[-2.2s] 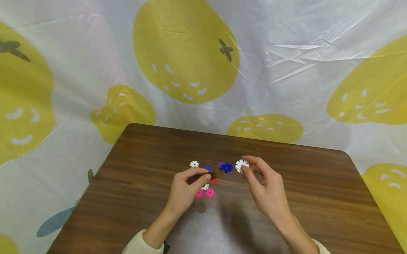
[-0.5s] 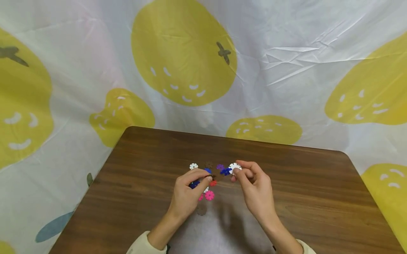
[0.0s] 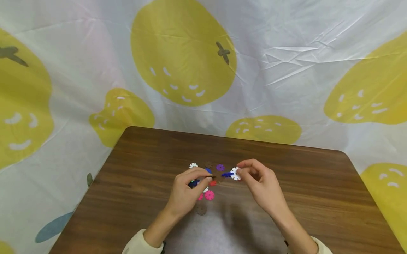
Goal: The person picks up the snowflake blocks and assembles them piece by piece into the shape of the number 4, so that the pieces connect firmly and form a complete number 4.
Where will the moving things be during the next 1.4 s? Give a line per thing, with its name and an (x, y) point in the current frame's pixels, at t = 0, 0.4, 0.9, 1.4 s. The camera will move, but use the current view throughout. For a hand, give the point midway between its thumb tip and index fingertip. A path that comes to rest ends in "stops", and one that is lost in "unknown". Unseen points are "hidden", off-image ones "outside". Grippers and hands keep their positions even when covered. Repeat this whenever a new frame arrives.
brown, blue and white snowflake block chain: (214, 177) (217, 178) (217, 173) (219, 161)
left hand: (214, 176) (214, 173) (201, 161) (216, 175)
right hand: (237, 166) (236, 179) (238, 178) (232, 176)

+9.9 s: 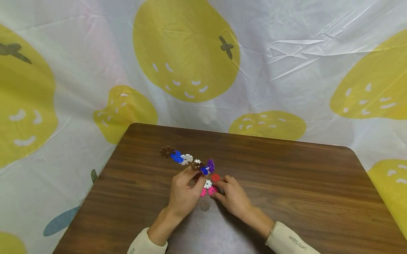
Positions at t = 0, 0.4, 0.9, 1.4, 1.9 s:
pink snowflake block: (213, 190) (215, 192) (225, 187) (231, 175) (235, 170)
right hand: (214, 186) (217, 189) (227, 183) (232, 172) (236, 166)

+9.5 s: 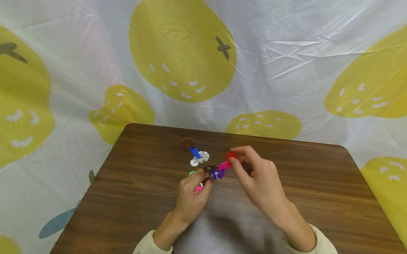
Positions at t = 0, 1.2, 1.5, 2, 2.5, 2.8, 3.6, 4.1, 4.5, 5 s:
brown, blue and white snowflake block chain: (207, 163) (204, 165) (202, 165) (199, 167) (194, 166) (187, 165) (185, 164) (185, 163) (187, 163) (189, 165)
purple snowflake block: (221, 173) (218, 172) (218, 172) (218, 174) (212, 175) (206, 173) (202, 172) (203, 173) (204, 173) hidden
pink snowflake block: (225, 166) (221, 166) (220, 166) (218, 168) (213, 169) (208, 166) (204, 165) (205, 165) (207, 165) (208, 167)
red snowflake block: (231, 157) (229, 165) (229, 163) (229, 164) (221, 167) (213, 162) (208, 159) (208, 159) (211, 159) (213, 162)
white snowflake block: (206, 186) (206, 186) (206, 186) (206, 186) (206, 186) (206, 186) (206, 186) (206, 186) (208, 189) (221, 181)
left hand: (215, 175) (213, 173) (215, 170) (216, 169) (213, 167) (207, 164) (203, 162) (202, 163) (204, 164) (207, 165)
right hand: (232, 155) (229, 157) (228, 157) (226, 160) (226, 157) (237, 150) (214, 175) (207, 180) (210, 183) (222, 176)

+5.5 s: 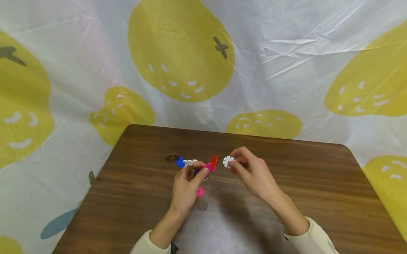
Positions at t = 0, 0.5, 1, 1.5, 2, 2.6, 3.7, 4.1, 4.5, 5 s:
brown, blue and white snowflake block chain: (192, 165) (196, 166) (200, 166) (200, 165) (200, 163) (196, 161) (188, 163) stops
pink snowflake block: (209, 167) (215, 170) (219, 169) (219, 168) (217, 168) (214, 167) (205, 166) stops
red snowflake block: (214, 161) (220, 164) (224, 163) (223, 163) (222, 163) (219, 164) (210, 164) stops
white snowflake block: (228, 162) (232, 156) (228, 156) (224, 156) (223, 154) (220, 156) (212, 157) (210, 157) (208, 156) (207, 155)
left hand: (209, 165) (214, 167) (218, 167) (218, 165) (217, 165) (219, 163) (211, 162) stops
right hand: (231, 159) (235, 153) (232, 153) (229, 154) (228, 153) (224, 153) (242, 148) (234, 164) (218, 186) (205, 199)

